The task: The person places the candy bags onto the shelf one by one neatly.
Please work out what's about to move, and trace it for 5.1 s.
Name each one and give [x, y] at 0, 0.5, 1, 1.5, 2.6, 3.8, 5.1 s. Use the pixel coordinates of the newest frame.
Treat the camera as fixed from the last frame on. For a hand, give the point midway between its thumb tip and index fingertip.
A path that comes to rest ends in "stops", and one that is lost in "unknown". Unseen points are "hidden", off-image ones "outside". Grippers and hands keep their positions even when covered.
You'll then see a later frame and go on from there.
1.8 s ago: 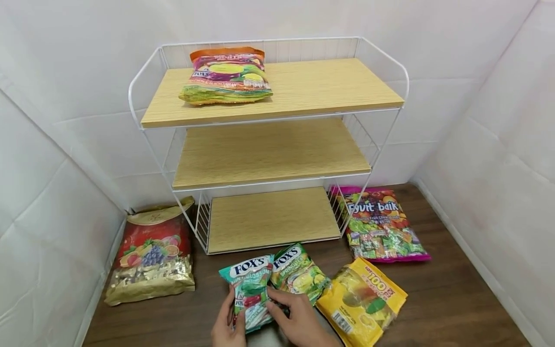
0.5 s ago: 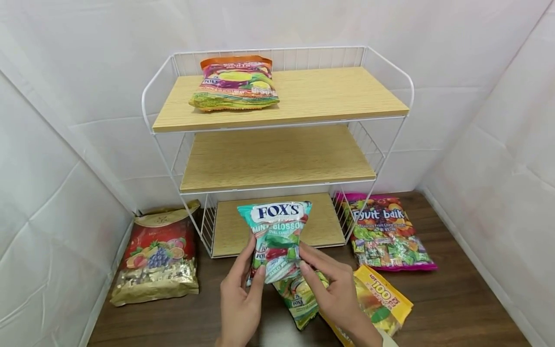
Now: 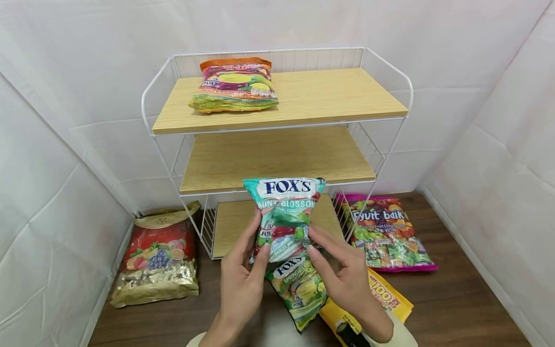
teal Fox's mint candy bag: [284, 218] [291, 198] [302, 167] [310, 144] [323, 116] [321, 100] [321, 94]
left hand: [269, 227] [272, 210] [280, 182] [289, 159] [301, 130] [301, 132] [300, 128]
right hand: [310, 237] [316, 224] [327, 201] [328, 180] [343, 142] [348, 117] [356, 125]

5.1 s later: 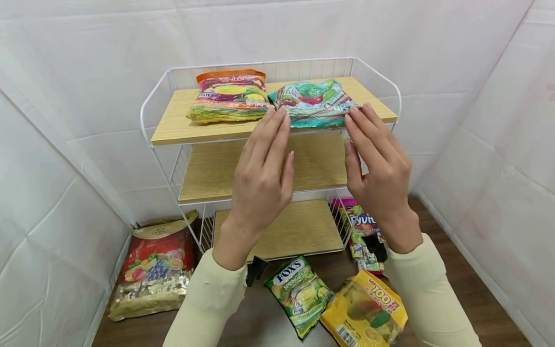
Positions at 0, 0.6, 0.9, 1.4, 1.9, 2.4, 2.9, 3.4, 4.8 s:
left hand: [294, 135] [294, 138] [297, 140] [299, 144] [300, 142] [300, 144] [298, 152] [294, 180] [277, 280]
right hand: [347, 131] [339, 131] [337, 131] [333, 132] [333, 132] [334, 136] [337, 147] [328, 175] [311, 256]

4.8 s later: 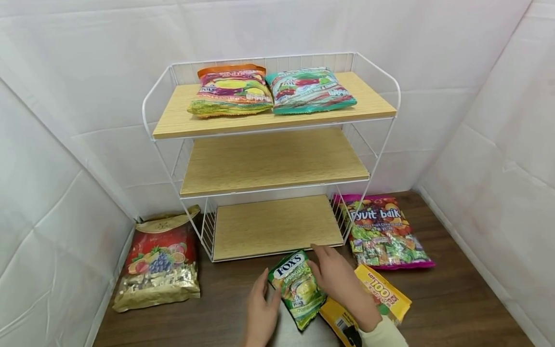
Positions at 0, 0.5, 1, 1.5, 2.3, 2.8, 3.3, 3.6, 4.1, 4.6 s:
green Fox's spring tea candy bag: [297, 288] [295, 287] [291, 286] [284, 285] [280, 287] [279, 287] [278, 288] [278, 287] [274, 285] [271, 280]
left hand: [277, 274] [284, 290] [286, 291] [281, 288] [274, 287] [272, 290] [275, 290] [276, 290] [274, 290] [272, 283]
right hand: [311, 250] [312, 268] [307, 273] [300, 277] [295, 284] [294, 286] [290, 285] [288, 285] [284, 284] [283, 278]

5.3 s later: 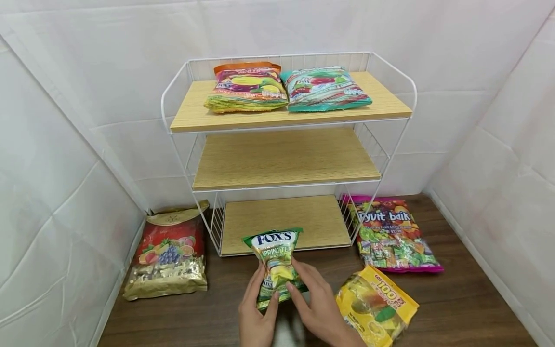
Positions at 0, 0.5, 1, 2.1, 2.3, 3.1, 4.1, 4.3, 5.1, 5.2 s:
green Fox's spring tea candy bag: [276, 265] [273, 255] [268, 242] [258, 214] [255, 210] [249, 195] [250, 185] [251, 184] [253, 174] [253, 173]
left hand: [274, 272] [272, 266] [267, 256] [254, 231] [252, 226] [244, 211] [242, 200] [243, 196] [244, 181] [243, 179]
right hand: [290, 267] [290, 258] [287, 248] [278, 224] [276, 220] [268, 211] [268, 199] [269, 195] [267, 177] [267, 175]

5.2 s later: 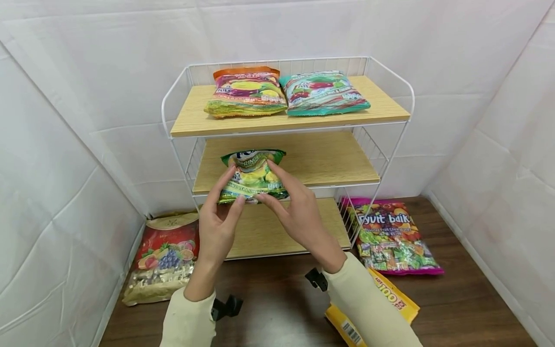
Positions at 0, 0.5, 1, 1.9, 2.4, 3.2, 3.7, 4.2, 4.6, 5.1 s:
green Fox's spring tea candy bag: [253, 176] [254, 172] [253, 169] [254, 172] [256, 167] [255, 166] [254, 162] [254, 161] stops
left hand: [243, 182] [241, 177] [243, 178] [241, 196] [239, 185] [246, 197] [247, 189] [246, 191] stops
right hand: [266, 179] [263, 174] [269, 182] [277, 200] [276, 197] [276, 199] [277, 192] [275, 195] [272, 196] [270, 196]

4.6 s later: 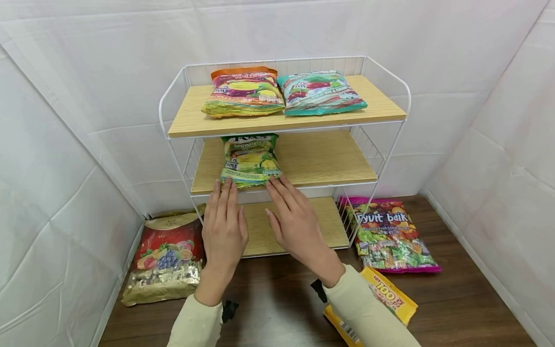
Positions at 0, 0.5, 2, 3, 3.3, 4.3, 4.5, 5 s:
yellow mango gummy bag: [384, 301] [384, 301] [384, 301] [384, 301] [384, 301] [384, 301] [384, 301] [368, 300]
left hand: [242, 193] [245, 194] [249, 191] [260, 215] [275, 235] [327, 281] [331, 284] [341, 289]
right hand: [270, 196] [269, 196] [268, 193] [281, 232] [300, 247] [353, 292] [362, 299] [381, 308]

